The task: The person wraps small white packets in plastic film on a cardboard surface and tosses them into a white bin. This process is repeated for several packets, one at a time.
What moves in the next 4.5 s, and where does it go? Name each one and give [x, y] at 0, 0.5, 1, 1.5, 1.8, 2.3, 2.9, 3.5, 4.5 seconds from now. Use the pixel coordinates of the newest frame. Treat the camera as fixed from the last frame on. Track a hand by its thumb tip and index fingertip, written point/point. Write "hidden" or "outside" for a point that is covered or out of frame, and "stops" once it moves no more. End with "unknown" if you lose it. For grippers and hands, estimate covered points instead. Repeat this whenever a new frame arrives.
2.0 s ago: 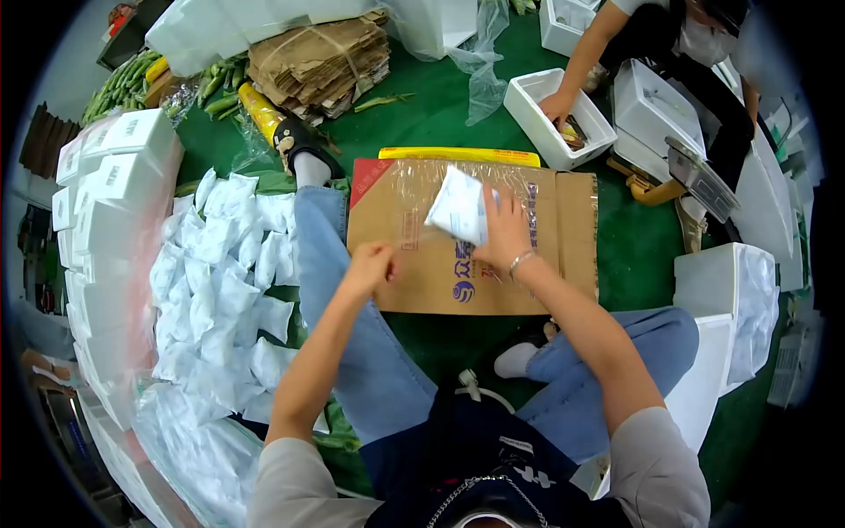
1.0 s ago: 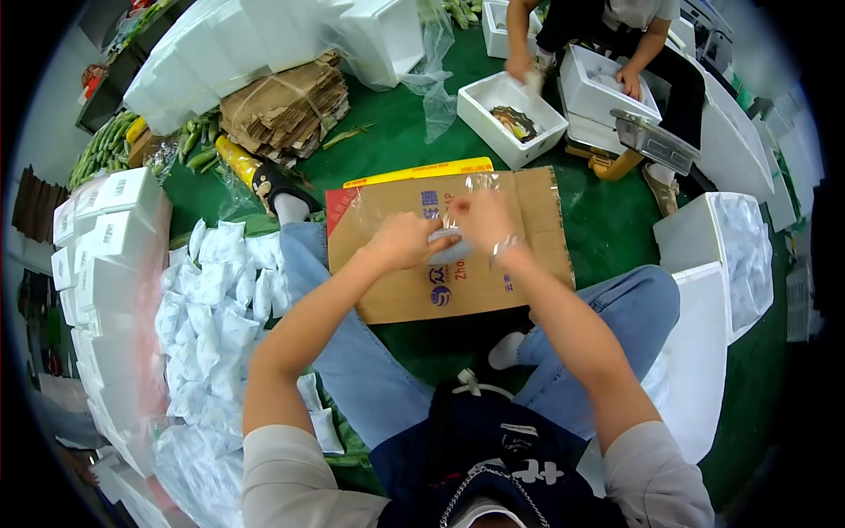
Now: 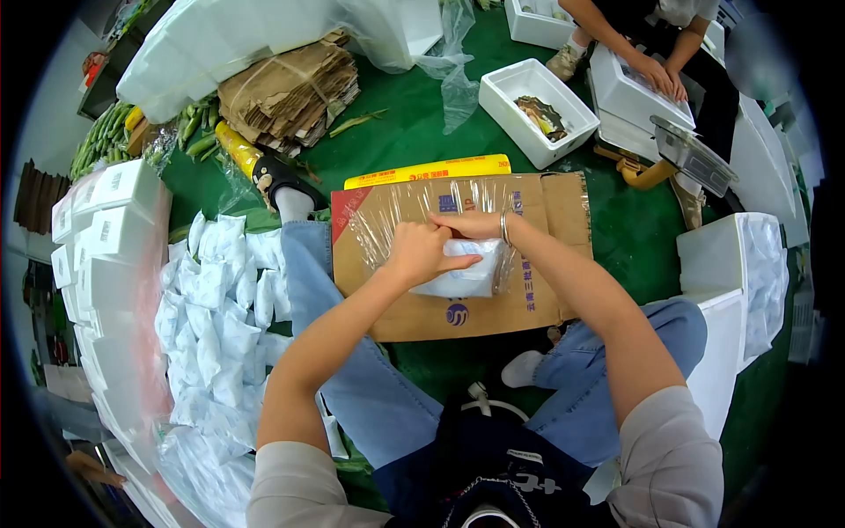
white packet: [462, 269] [474, 451] [472, 359] [555, 406] [637, 430] hidden hidden hidden hidden
white packet: hidden hidden hidden hidden hidden [215, 429] [344, 316] [435, 236] [478, 246]
clear plastic film: [422, 211] [437, 227] [445, 250] [445, 250] [445, 250] [445, 250] [445, 250] [407, 228] [458, 208]
left hand: [471, 260]/[445, 237] [498, 427]/[469, 439] [463, 388]/[451, 354] [516, 386]/[535, 398] [612, 475]/[610, 423] [230, 421]/[216, 442] [356, 346]/[330, 320] [394, 271]/[393, 278] [466, 266]/[466, 225]
right hand: [426, 217]/[420, 240] [426, 257]/[420, 247] [508, 297]/[491, 295] [482, 467]/[498, 457] [672, 396]/[666, 369] [752, 324]/[759, 306] [378, 397]/[396, 288] [466, 273]/[455, 211] [510, 202]/[512, 199]

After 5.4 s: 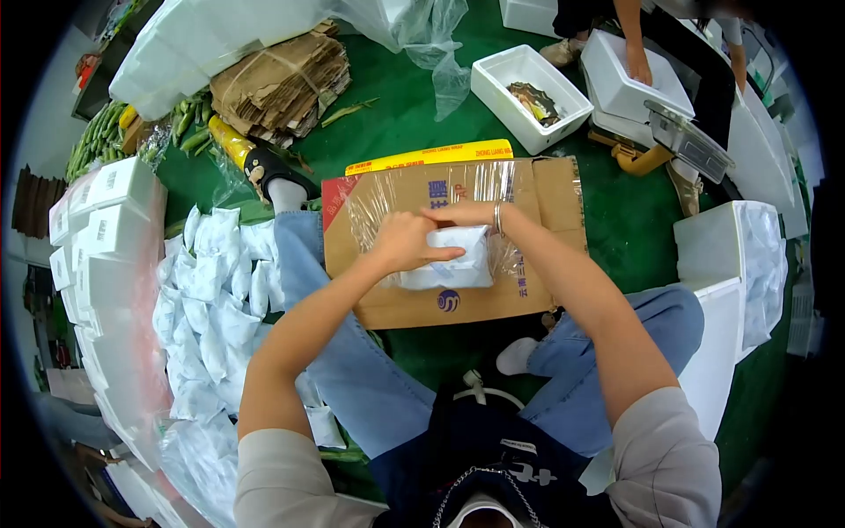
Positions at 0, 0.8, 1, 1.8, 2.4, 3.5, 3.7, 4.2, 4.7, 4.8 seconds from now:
white packet: [449, 259] [466, 376] [450, 359] [705, 410] hidden hidden hidden hidden hidden hidden
white packet: hidden hidden hidden hidden [313, 417] [421, 241] [422, 237] [444, 219] [430, 318] [435, 320]
clear plastic film: [422, 198] [439, 229] [439, 229] [439, 229] [439, 229] [428, 197] [437, 196] [455, 187] [433, 225] [434, 224]
left hand: [459, 255]/[431, 238] [432, 339]/[473, 352] [442, 371]/[410, 339] [643, 471]/[665, 432] [334, 425]/[297, 419] [367, 248]/[371, 261] [421, 250]/[410, 225] [420, 243]/[429, 202] [437, 293]/[427, 289] [452, 288]/[435, 293]
right hand: [422, 211]/[423, 232] [478, 323]/[461, 338] [477, 311]/[487, 291] [753, 340]/[742, 342] [670, 308]/[670, 307] [453, 278]/[441, 213] [446, 266]/[428, 208] [521, 234]/[521, 229] [474, 333]/[458, 292] [476, 332]/[461, 290]

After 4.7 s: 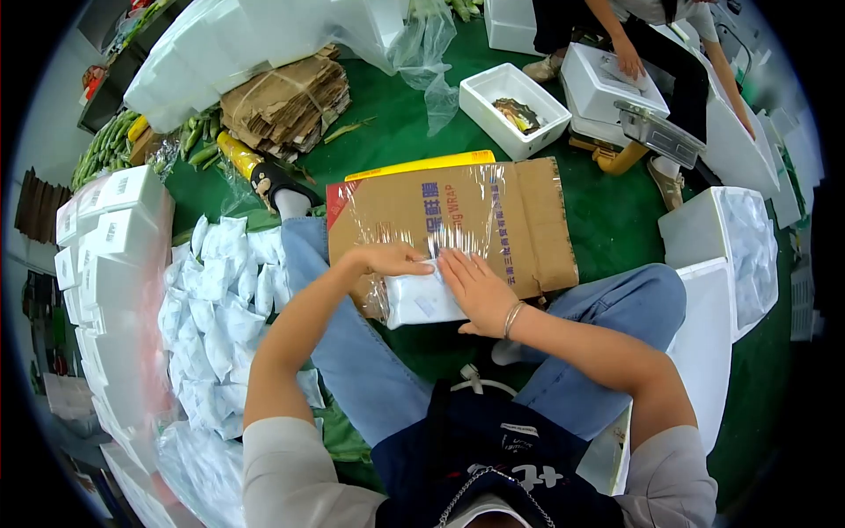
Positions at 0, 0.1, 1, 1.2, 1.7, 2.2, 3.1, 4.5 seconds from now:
white packet: [424, 296] [429, 300] [448, 340] [451, 438] [441, 323] [499, 389] hidden hidden
white packet: hidden hidden hidden hidden hidden hidden [248, 354] [442, 209]
clear plastic film: [425, 218] [427, 219] [419, 220] [425, 216] [428, 223] [428, 223] [428, 223] [439, 188]
left hand: [430, 273]/[421, 275] [443, 269]/[429, 280] [459, 321]/[471, 359] [477, 404]/[469, 421] [419, 323]/[403, 303] [519, 353]/[532, 362] [262, 344]/[248, 372] [424, 237]/[436, 187]
right hand: [464, 307]/[447, 266] [467, 309]/[451, 268] [419, 237]/[409, 236] [422, 270]/[420, 254] [455, 302]/[479, 266] [496, 378]/[499, 347] [558, 251]/[565, 250] [450, 244]/[473, 209]

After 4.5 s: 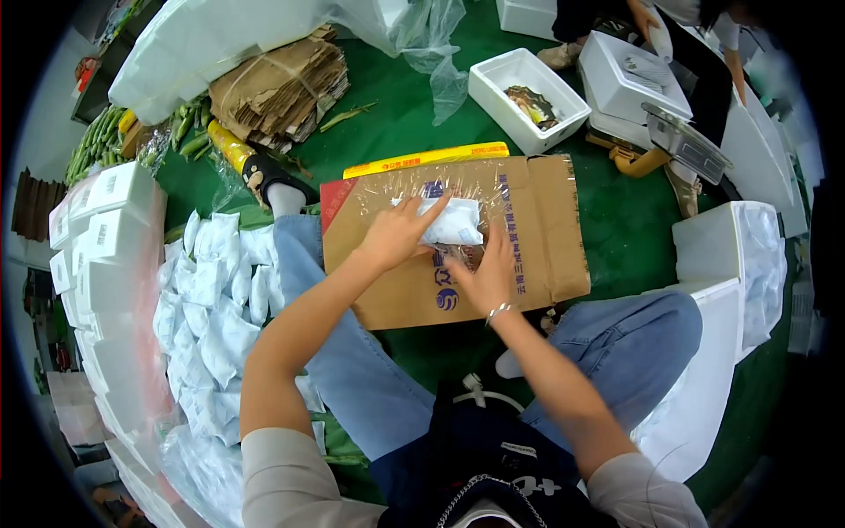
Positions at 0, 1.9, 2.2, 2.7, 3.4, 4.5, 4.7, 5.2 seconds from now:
white packet: [450, 222] [466, 440] [449, 372] [458, 364] [721, 365] hidden hidden hidden
white packet: hidden [279, 395] [279, 395] [279, 395] [279, 395] [465, 182] [444, 208] [445, 218]
clear plastic film: [446, 193] [428, 217] [431, 221] [431, 221] [431, 221] [413, 230] [403, 219] [434, 192]
left hand: [430, 252]/[444, 198] [490, 409]/[478, 406] [444, 340]/[468, 364] [444, 316]/[465, 310] [432, 391]/[421, 360] [376, 272]/[347, 259] [385, 276]/[373, 284] [430, 253]/[439, 200]
right hand: [458, 262]/[485, 223] [426, 261]/[416, 249] [466, 327]/[449, 340] [445, 414]/[447, 372] [744, 308]/[744, 314] [446, 256]/[471, 185] [454, 251]/[452, 186] [447, 248]/[448, 195]

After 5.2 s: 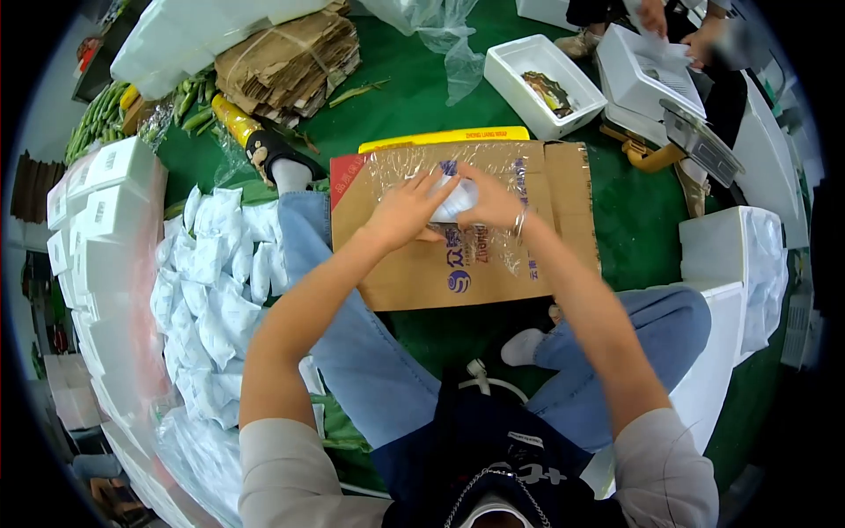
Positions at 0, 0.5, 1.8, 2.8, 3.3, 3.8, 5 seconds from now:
white packet: [454, 199] [475, 200] [447, 315] [449, 228] [584, 313] hidden hidden
white packet: [312, 376] [312, 376] [312, 376] [312, 376] [312, 376] [312, 376] [500, 161]
clear plastic film: [449, 172] [470, 176] [435, 204] [459, 203] [459, 203] [459, 203] [425, 207]
left hand: [445, 233]/[458, 179] [472, 241]/[473, 203] [488, 291]/[494, 326] [488, 302]/[475, 277] [594, 423]/[600, 375] [284, 350]/[269, 348] [396, 260]/[362, 244]
right hand: [464, 229]/[465, 175] [538, 173]/[534, 170] [451, 221]/[439, 206] [573, 344]/[594, 306] [632, 407]/[633, 392] [753, 371]/[749, 371] [491, 229]/[519, 159]

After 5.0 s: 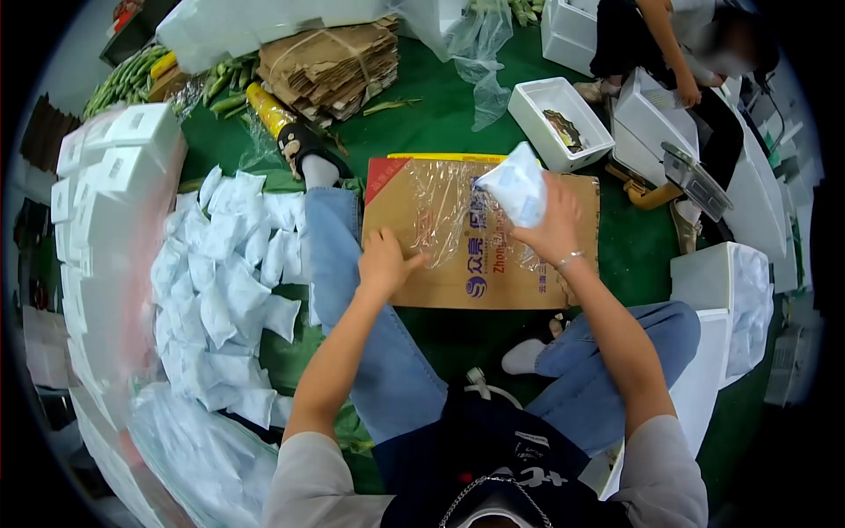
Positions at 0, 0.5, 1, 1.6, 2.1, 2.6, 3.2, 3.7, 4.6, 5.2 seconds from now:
white packet: [516, 186] [449, 227] [477, 216] [444, 270] [478, 260] [468, 293] [444, 449] [465, 347] [645, 353] hidden
clear plastic film: [452, 214] [473, 183] [486, 184] [476, 207] [464, 201] [466, 200] [469, 215] [479, 231] stops
left hand: [426, 254]/[395, 235] [421, 214]/[424, 220] [474, 224]/[492, 187] [477, 238]/[466, 247] [502, 263]/[483, 227] [495, 247]/[499, 260] [492, 436]/[496, 451] [467, 363]/[506, 368] [631, 399]/[642, 364] [267, 370]/[242, 382]
right hand: [515, 233]/[545, 176] [485, 250]/[482, 195] [508, 257]/[524, 226] [505, 286]/[502, 248] [498, 250]/[479, 245] [462, 219]/[449, 231] [458, 258]/[456, 252] [548, 354]/[521, 359] [653, 371]/[657, 388] [718, 336]/[724, 334]

